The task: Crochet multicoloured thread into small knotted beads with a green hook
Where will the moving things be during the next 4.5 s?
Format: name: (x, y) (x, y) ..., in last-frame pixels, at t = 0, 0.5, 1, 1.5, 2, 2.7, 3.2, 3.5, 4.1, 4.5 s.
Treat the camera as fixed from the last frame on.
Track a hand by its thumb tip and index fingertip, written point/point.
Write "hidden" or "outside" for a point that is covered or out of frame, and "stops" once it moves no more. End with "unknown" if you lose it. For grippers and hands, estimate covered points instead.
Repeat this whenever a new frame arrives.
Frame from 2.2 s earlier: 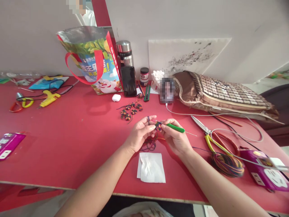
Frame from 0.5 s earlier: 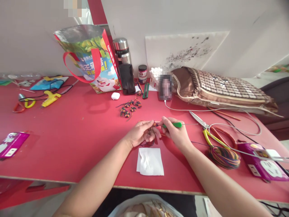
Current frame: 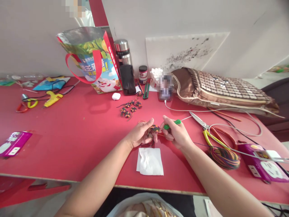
green-handled crochet hook: (173, 124) (175, 123) (178, 123) (177, 123) (177, 126) (177, 126) (176, 126) (178, 125) (177, 126) (183, 126)
multicoloured crocheted bead: (154, 129) (156, 127) (155, 125) (154, 124) (156, 125) (155, 123) (151, 122) (152, 122) (152, 120) (153, 118)
left hand: (157, 118)/(158, 134) (160, 126)/(154, 128) (158, 128)/(154, 127) (158, 127)/(153, 125) (160, 129)/(158, 126) (157, 126)/(154, 124) (154, 124)/(149, 121) (155, 124)/(150, 122) (155, 122)/(151, 121) (154, 122)/(152, 120)
right hand: (161, 114)/(163, 128) (164, 113)/(163, 126) (168, 111)/(166, 124) (167, 111)/(165, 126) (163, 116)/(163, 129) (163, 116)/(163, 129) (166, 114)/(162, 128) (169, 112)/(167, 127) (169, 112)/(165, 123) (169, 113)/(164, 114)

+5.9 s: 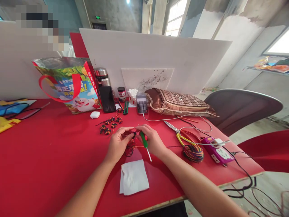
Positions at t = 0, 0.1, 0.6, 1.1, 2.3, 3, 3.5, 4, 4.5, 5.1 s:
green-handled crochet hook: (144, 140) (140, 141) (136, 142) stops
multicoloured crocheted bead: (135, 132) (130, 132) (119, 127) (116, 127) (116, 127) (119, 127) (124, 130) (122, 129) (123, 103) hidden
scissors with yellow and red handles: (181, 134) (181, 134) (181, 134) (177, 133) (153, 127) (138, 146) (137, 140) (143, 141) (166, 154) (162, 145)
left hand: (136, 133)/(134, 129) (133, 132)/(131, 127) (125, 127)/(120, 127) (123, 126)/(119, 127) (120, 126)/(118, 128) (122, 129)/(120, 123) (127, 131)/(122, 130) (125, 128)/(120, 129) (119, 99)/(121, 102) (123, 135)/(123, 132)
right hand: (138, 136)/(133, 131) (142, 135)/(135, 128) (165, 137)/(165, 131) (178, 139)/(177, 132) (157, 129)/(150, 123) (143, 141)/(148, 158) (139, 133)/(145, 147) (139, 142)/(150, 150) (159, 160)/(161, 163) (163, 148)/(163, 146)

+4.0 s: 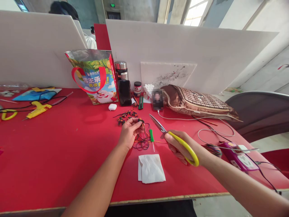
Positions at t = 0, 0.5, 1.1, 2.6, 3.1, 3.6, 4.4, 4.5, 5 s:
multicoloured crocheted bead: (141, 122) (141, 96) hidden hidden hidden hidden hidden hidden hidden
scissors with yellow and red handles: (169, 135) (187, 151) (178, 142) (176, 131) stops
skein of multicoloured thread: (213, 151) (213, 151) (213, 151) (213, 151) (213, 151) (213, 151) (212, 147) (211, 148) (191, 147)
left hand: (144, 122)/(139, 121) (137, 92)/(138, 96) (141, 127)/(141, 125) (126, 121)/(120, 118) (142, 134)/(137, 135) (144, 135)/(140, 136) (132, 114)/(135, 111) (133, 107)/(137, 102) (170, 127)/(174, 131)
right hand: (162, 136)/(169, 145) (178, 155)/(176, 158) (179, 145)/(179, 143) (150, 135)/(152, 129) unknown

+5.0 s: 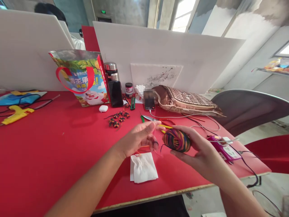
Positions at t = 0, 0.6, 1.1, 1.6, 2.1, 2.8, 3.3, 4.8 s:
skein of multicoloured thread: (177, 140) (158, 131) (150, 127) (152, 129) (149, 131) (148, 129) (150, 129) (147, 126)
left hand: (157, 122)/(163, 127) (158, 139)/(153, 127) (152, 132)/(145, 127) (148, 129)/(145, 130) (147, 129)/(144, 129) (151, 133)/(146, 128) (146, 128)/(144, 128) (143, 126)/(141, 127)
right hand: (172, 147)/(171, 130) (160, 141)/(157, 118) (151, 133)/(149, 118) (154, 126)/(152, 120) (149, 129)/(148, 127) (149, 123)/(148, 126) (146, 130)/(148, 124) (150, 128)/(152, 119)

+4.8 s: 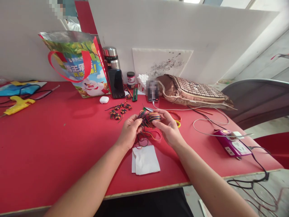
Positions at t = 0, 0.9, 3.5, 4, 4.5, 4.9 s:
skein of multicoloured thread: (149, 118) (139, 114) (111, 111) (107, 112) (149, 123) (146, 122)
small multicoloured thread ball: hidden (174, 111) hidden hidden hidden (136, 94)
left hand: (145, 118)/(142, 120) (139, 113)/(136, 112) (111, 109)/(109, 110) (104, 103)/(107, 109) (153, 120)/(151, 121) (151, 119)/(151, 124)
right hand: (153, 120)/(154, 112) (171, 109)/(171, 105) unknown

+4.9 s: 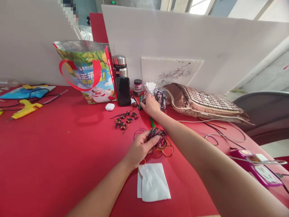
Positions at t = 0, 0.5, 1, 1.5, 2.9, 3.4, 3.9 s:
skein of multicoloured thread: (158, 138) (156, 137) (159, 141) (158, 139) (166, 128) (167, 106) (190, 140)
small multicoloured thread ball: (144, 102) (145, 111) (140, 111) (149, 97) (157, 107) stops
left hand: (163, 135)/(161, 139) (164, 137)/(160, 139) (170, 144)/(165, 140) (167, 141)/(163, 140) (99, 87)/(104, 89) (117, 94)/(116, 99) (150, 109)/(153, 111)
right hand: (141, 103)/(145, 99) (158, 110)/(154, 109) (139, 115)/(139, 107) (142, 108)/(144, 104) (167, 132)/(163, 130) (170, 108)/(166, 107) (164, 132)/(161, 126)

